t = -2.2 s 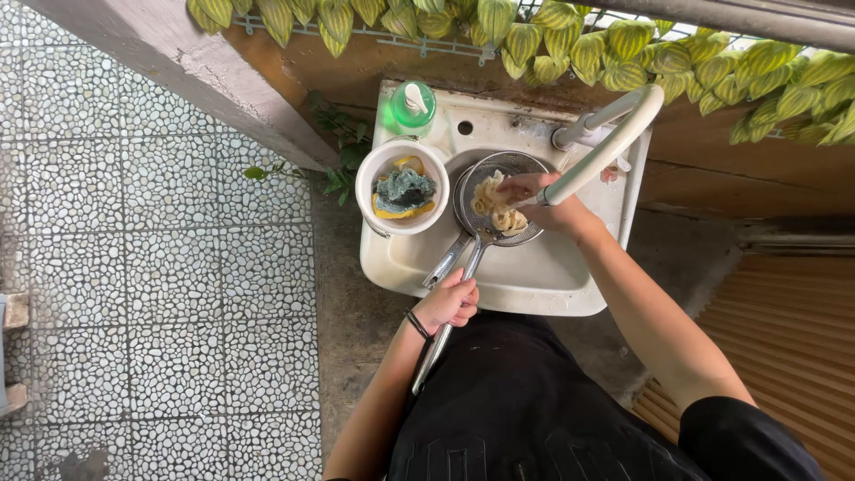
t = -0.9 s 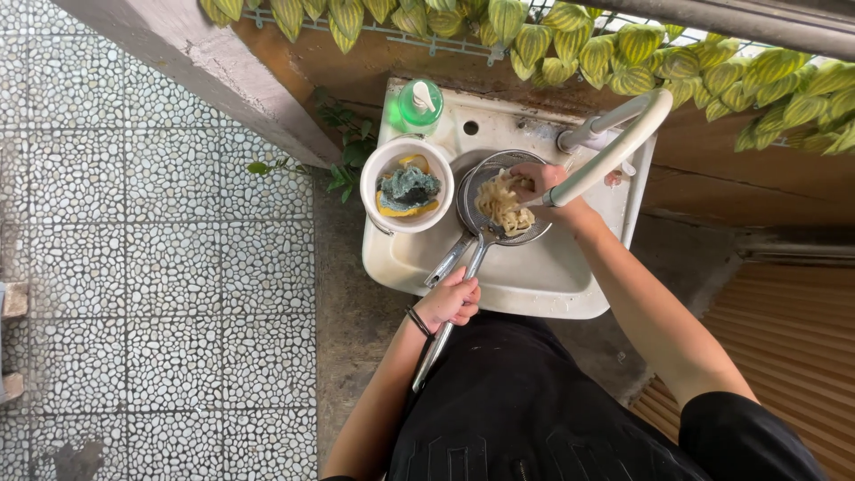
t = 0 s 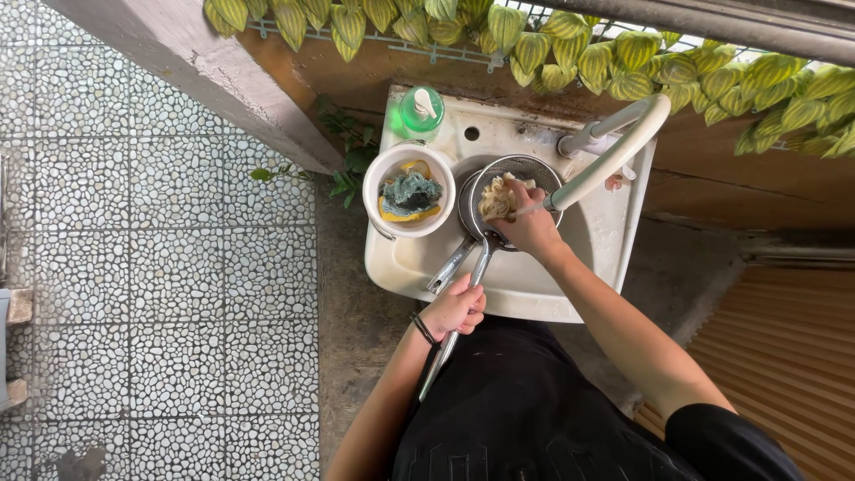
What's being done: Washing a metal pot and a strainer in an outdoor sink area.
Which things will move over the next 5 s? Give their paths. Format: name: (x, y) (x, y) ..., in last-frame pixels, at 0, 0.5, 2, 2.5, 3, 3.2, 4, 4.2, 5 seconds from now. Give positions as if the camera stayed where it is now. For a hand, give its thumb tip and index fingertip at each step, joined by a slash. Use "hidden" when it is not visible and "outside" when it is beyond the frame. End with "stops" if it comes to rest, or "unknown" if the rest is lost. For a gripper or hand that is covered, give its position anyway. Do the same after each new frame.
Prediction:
right hand: (492, 223)/(509, 177) (510, 210)/(510, 187) (502, 219)/(503, 186) (512, 201)/(511, 184) (509, 197)/(504, 188) (515, 197)/(510, 186) (499, 216)/(511, 185) (501, 213)/(506, 189) (530, 216)/(518, 189)

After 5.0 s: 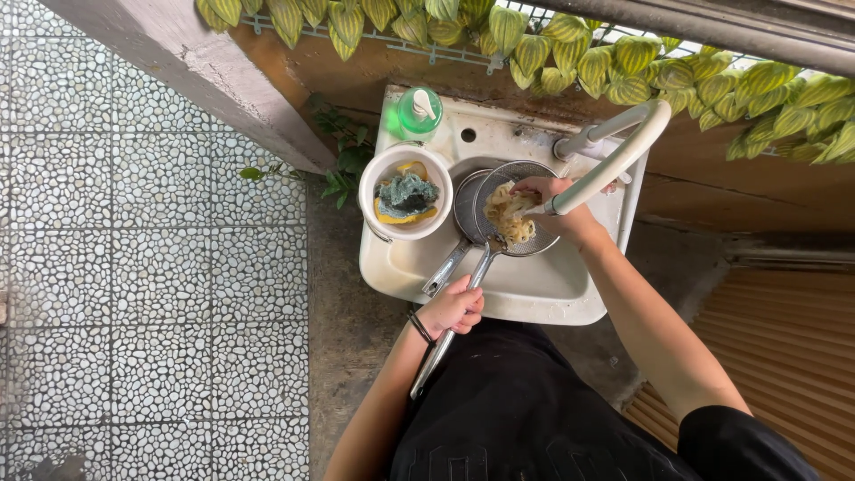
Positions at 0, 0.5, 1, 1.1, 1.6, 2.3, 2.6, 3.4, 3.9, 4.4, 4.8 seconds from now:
clump of pale noodles: (509, 212) (508, 210) (499, 196) (494, 195) (501, 205) (497, 194) (498, 192) (507, 207) (502, 204) (494, 205) (504, 207)
right hand: (528, 218)/(516, 191) (529, 203)/(519, 186) (486, 219)/(505, 178) (480, 213)/(504, 178) (515, 193)/(515, 176) (499, 224)/(512, 177) (501, 207)/(504, 174) (522, 207)/(511, 187) (518, 232)/(520, 183) (504, 218)/(497, 198) (526, 215)/(504, 200)

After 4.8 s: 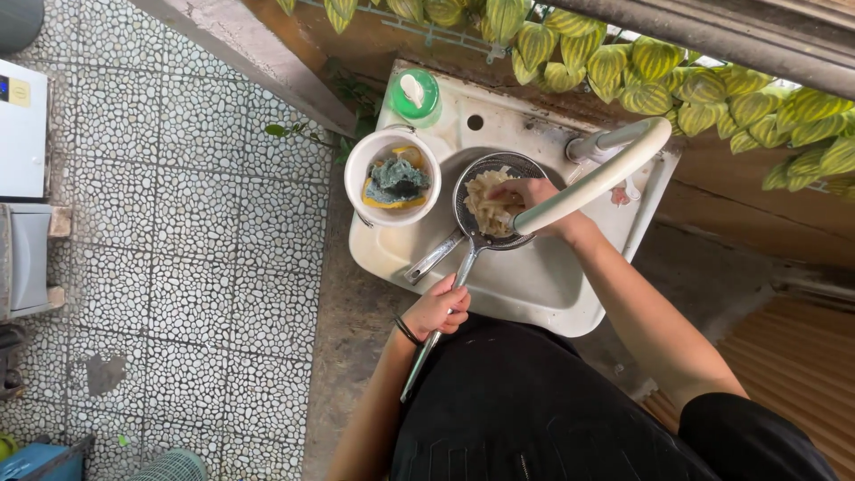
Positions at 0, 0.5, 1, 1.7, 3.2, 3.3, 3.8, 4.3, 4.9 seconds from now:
right hand: (513, 214)/(494, 195) (490, 218)/(493, 175) (513, 207)/(498, 175) (514, 191)/(505, 171) (508, 193)/(502, 174) (507, 188)/(504, 175) (499, 206)/(502, 153) (487, 203)/(489, 178) (513, 193)/(494, 171)

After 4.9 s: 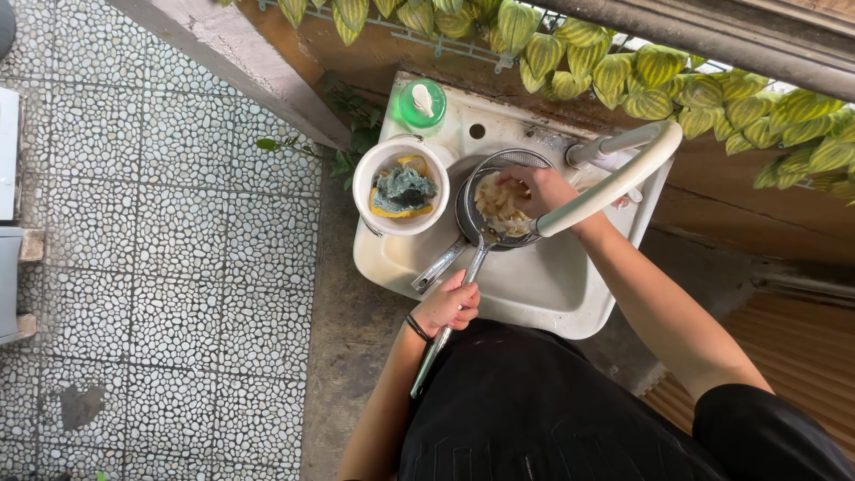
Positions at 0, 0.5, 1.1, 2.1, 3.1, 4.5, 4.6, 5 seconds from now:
long-handled metal mesh strainer: (504, 215) (508, 215) (508, 214) (503, 217) (505, 213) (500, 232) (499, 233) (506, 231)
left hand: (477, 287)/(469, 290) (477, 286)/(471, 289) (483, 286)/(477, 287) (473, 289)/(467, 291) (479, 283)/(471, 287) (467, 302)/(460, 303) (466, 303)/(460, 303) (473, 301)/(467, 303)
right hand: (519, 201)/(500, 180) (511, 231)/(515, 174) (514, 203)/(509, 178) (515, 224)/(486, 183) (517, 196)/(509, 175) (508, 214)/(499, 197) (513, 213)/(505, 196) (501, 228)/(490, 195)

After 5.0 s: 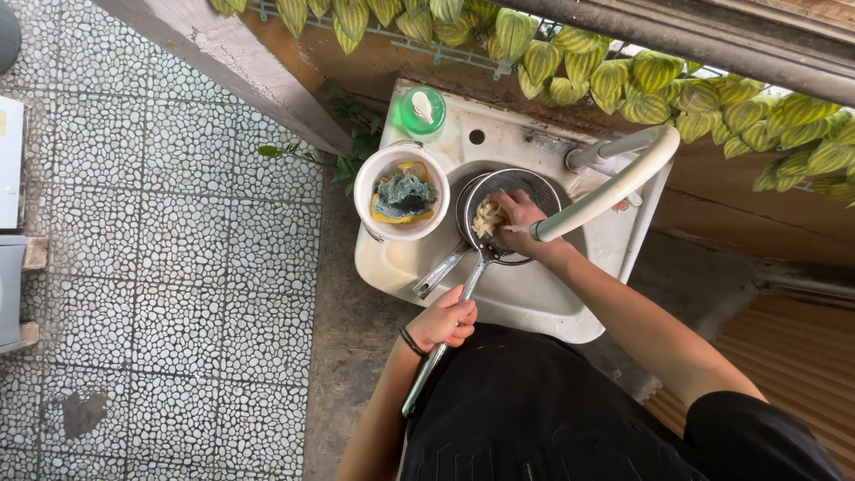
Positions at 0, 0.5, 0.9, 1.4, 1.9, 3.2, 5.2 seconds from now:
long-handled metal mesh strainer: (505, 232) (500, 221) (497, 219) (492, 220) (494, 222) (495, 227) (498, 240)
right hand: (500, 230)/(489, 198) (516, 195)/(507, 176) (511, 193)/(503, 183) (514, 189)/(507, 178) (513, 212)/(515, 199) (512, 201)/(514, 195) unknown

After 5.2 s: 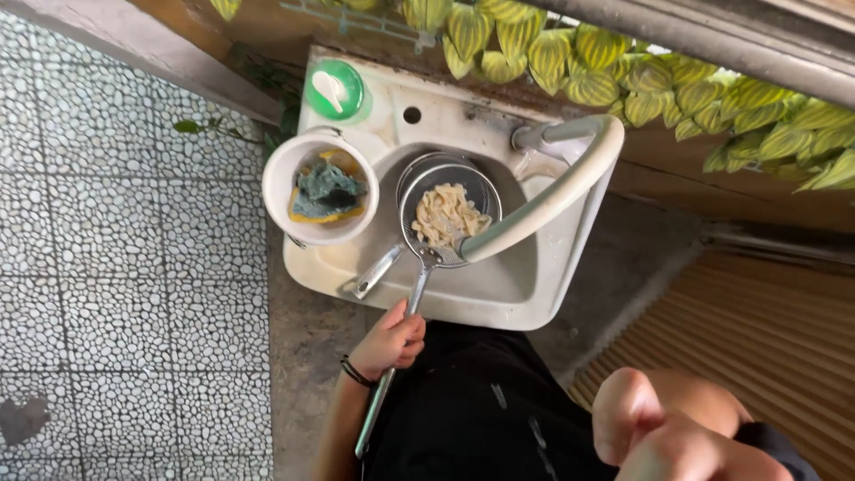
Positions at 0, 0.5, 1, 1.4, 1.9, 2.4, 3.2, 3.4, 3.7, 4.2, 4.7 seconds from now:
long-handled metal mesh strainer: (445, 231) (444, 227) (449, 225) (447, 230) (452, 233) (454, 229) (444, 228) (433, 229) (430, 217) (432, 216) (438, 223)
clump of pale noodles: (449, 216) (449, 211) (455, 209) (450, 215) (446, 217) (450, 207) (442, 216) (441, 212) (443, 192) (445, 187) (445, 207)
left hand: (419, 317)/(418, 319) (420, 312)/(417, 315) (423, 311)/(420, 315) (421, 313)/(415, 317) (422, 318)/(416, 321) (418, 309)/(416, 308) (411, 302)/(401, 304) (406, 300)/(400, 301) (407, 294)/(399, 296) stops

